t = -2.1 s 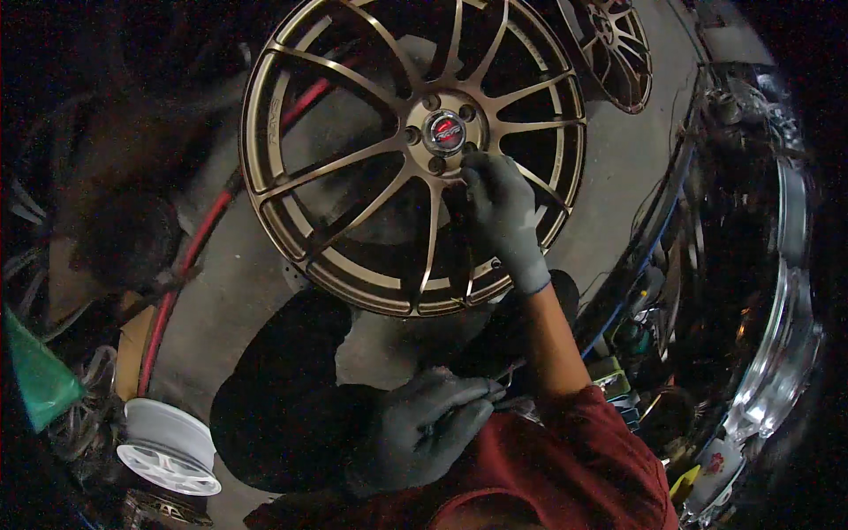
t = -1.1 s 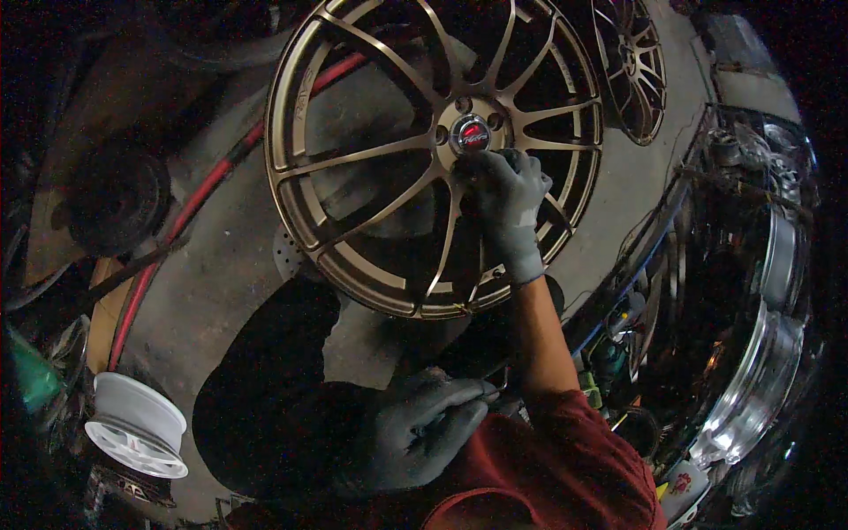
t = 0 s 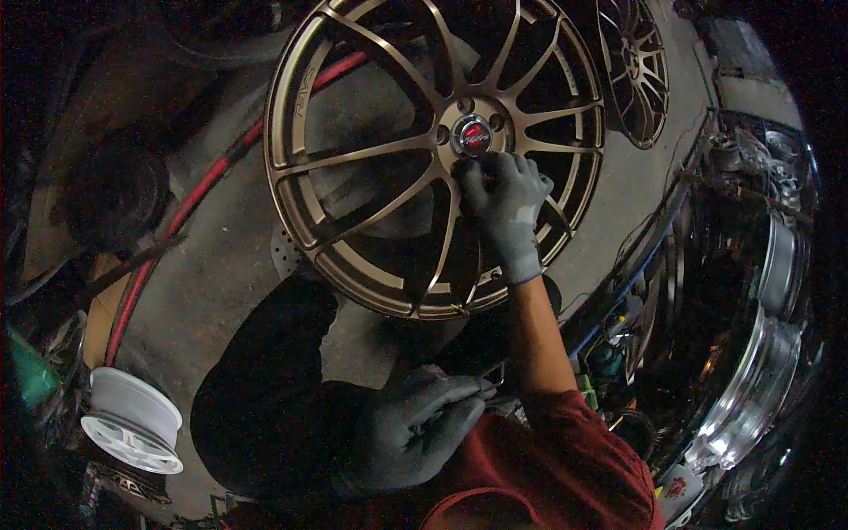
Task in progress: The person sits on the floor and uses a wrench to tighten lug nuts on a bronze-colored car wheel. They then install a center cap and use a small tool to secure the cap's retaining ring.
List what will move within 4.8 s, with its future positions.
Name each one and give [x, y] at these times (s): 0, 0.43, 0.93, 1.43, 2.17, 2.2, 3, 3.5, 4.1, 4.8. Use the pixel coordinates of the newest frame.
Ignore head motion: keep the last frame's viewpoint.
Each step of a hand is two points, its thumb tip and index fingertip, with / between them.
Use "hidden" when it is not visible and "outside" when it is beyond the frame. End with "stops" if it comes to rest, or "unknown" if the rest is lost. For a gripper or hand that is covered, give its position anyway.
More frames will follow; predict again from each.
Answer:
small L-shaped metal wrench: [496, 367] [494, 367] [494, 369] [491, 372] [489, 375] [489, 374] [498, 368] [575, 175] [532, 124] [523, 125]
left hand: [475, 407]/[486, 385] [473, 406]/[484, 385] [466, 405]/[476, 387] [466, 402]/[482, 382] [461, 401]/[481, 384] [462, 400]/[482, 384] [480, 386]/[487, 360] [532, 177]/[540, 155] [505, 124]/[509, 116] [491, 117]/[497, 106]
right hand: [473, 166]/[487, 163] [477, 164]/[488, 162] [482, 168]/[490, 163] [478, 171]/[488, 166] [476, 160]/[488, 162] [476, 160]/[488, 162] [519, 369]/[522, 345] [600, 210]/[614, 186] [556, 143]/[557, 116] [554, 136]/[551, 117]

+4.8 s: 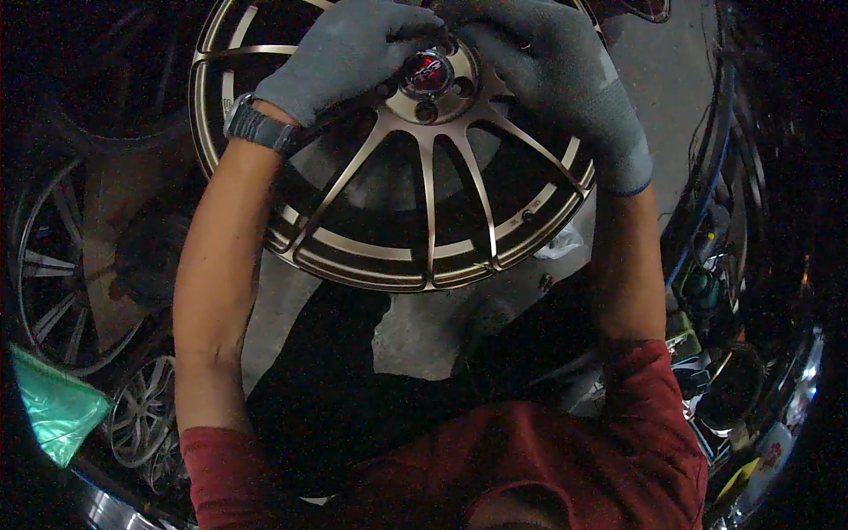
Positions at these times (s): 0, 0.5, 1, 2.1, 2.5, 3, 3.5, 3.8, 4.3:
left hand: [416, 43]/[424, 30] [415, 45]/[420, 32] [421, 42]/[423, 34] [419, 42]/[410, 41] [420, 43]/[417, 41] [411, 43]/[412, 40] [420, 44]/[418, 39] [421, 45]/[419, 39] [412, 43]/[406, 39]
right hand: [468, 21]/[454, 5] [469, 26]/[456, 8] [465, 26]/[454, 9] [449, 3]/outside [447, 11]/[466, 14] [439, 19]/[437, 8] [457, 9]/outside [448, 22]/[469, 23] [462, 37]/[448, 16]

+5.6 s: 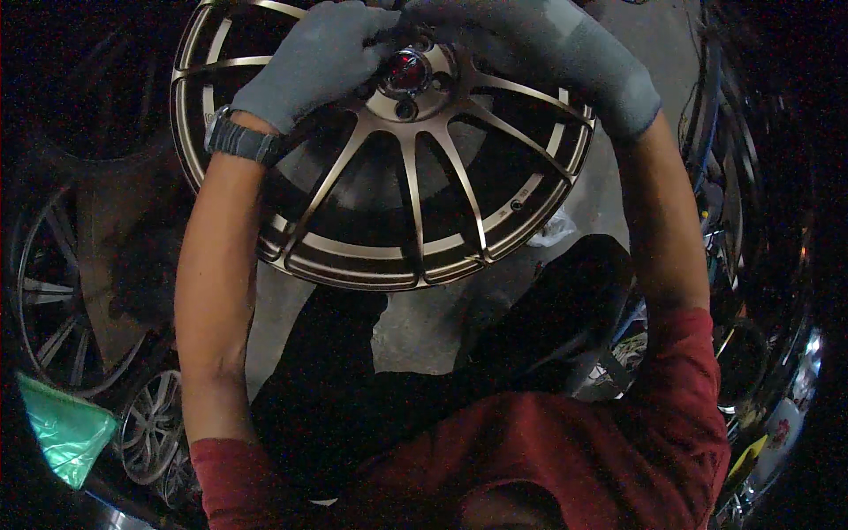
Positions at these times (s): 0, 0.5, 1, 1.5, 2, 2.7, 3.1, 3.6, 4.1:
left hand: [391, 40]/[388, 37] [385, 41]/[380, 38] [379, 41]/[385, 25] [369, 43]/[374, 29] [391, 43]/[397, 30] [379, 43]/[381, 28] stops
right hand: [447, 45]/[413, 17] [410, 8]/outside [409, 24]/[430, 20] [426, 35]/[409, 14] [419, 36]/outside [402, 31]/[419, 22] [445, 57]/[378, 8] [423, 33]/[421, 13] [420, 26]/[425, 10]

